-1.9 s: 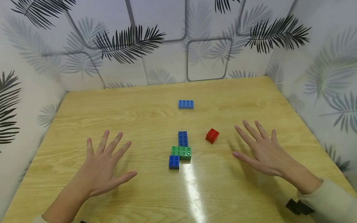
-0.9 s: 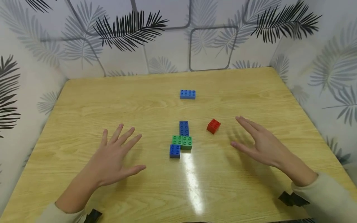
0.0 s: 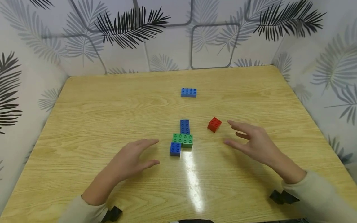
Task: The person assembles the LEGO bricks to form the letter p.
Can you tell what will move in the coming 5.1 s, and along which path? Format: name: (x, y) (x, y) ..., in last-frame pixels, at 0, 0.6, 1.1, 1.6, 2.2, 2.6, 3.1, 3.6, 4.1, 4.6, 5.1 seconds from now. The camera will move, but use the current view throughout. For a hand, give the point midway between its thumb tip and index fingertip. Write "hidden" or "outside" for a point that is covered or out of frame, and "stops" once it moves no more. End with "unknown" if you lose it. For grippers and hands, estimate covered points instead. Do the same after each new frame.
left hand: (161, 149) (165, 149) (169, 147) (171, 146) (173, 146) (174, 146) (175, 145) (176, 145) (177, 146) (177, 147) (177, 149)
right hand: (224, 131) (218, 133) (214, 135) (208, 136) (199, 139) (193, 139) (190, 139) (190, 138) (192, 137) stops

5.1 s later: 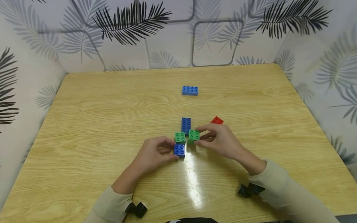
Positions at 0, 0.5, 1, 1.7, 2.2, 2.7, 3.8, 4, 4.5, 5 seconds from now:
small blue 2x2 brick: (180, 151) (181, 153) (183, 153) (185, 155) stops
green 2x2 brick: (194, 136) (195, 135) (193, 136) (192, 138) (191, 141) (189, 145) (187, 147) stops
right hand: (195, 135) (196, 134) (195, 135) (193, 137) (192, 140) (190, 143) (187, 144) stops

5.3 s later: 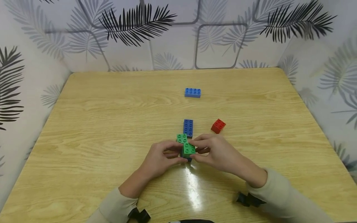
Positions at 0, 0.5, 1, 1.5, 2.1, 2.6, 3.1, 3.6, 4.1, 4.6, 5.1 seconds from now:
right hand: (189, 146) (188, 147) (187, 148) (187, 147) (186, 147) (186, 148) (188, 149) (191, 147) (193, 138) (194, 133) (192, 128)

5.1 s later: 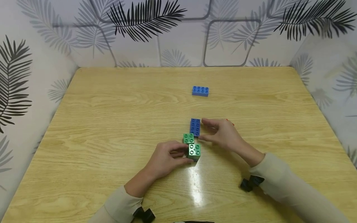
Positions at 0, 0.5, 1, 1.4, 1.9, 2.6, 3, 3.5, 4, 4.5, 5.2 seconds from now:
dark blue 2x4 brick: (195, 128) (195, 128) (195, 128) (195, 128) (196, 128) (197, 127) (197, 127) (199, 126) (200, 127) (202, 128) (203, 130)

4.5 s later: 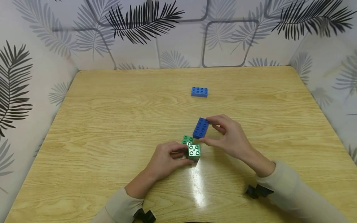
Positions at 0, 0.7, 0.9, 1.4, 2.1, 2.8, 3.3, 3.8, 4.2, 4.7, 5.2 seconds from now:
dark blue 2x4 brick: (201, 128) (202, 130) (201, 132) (201, 135) (200, 140) (202, 142) (202, 143) (198, 143) (195, 141) (198, 142) (201, 146)
right hand: (201, 129) (202, 131) (201, 132) (202, 135) (200, 139) (200, 141) (200, 141) (201, 144) (199, 144) (200, 144) (203, 147)

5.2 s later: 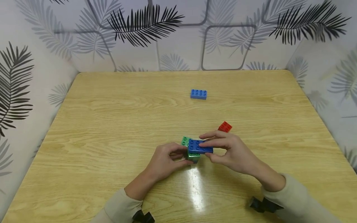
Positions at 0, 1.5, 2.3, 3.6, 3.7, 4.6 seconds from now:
right hand: (202, 148) (201, 151) (205, 138) (208, 137) (209, 137) (213, 133)

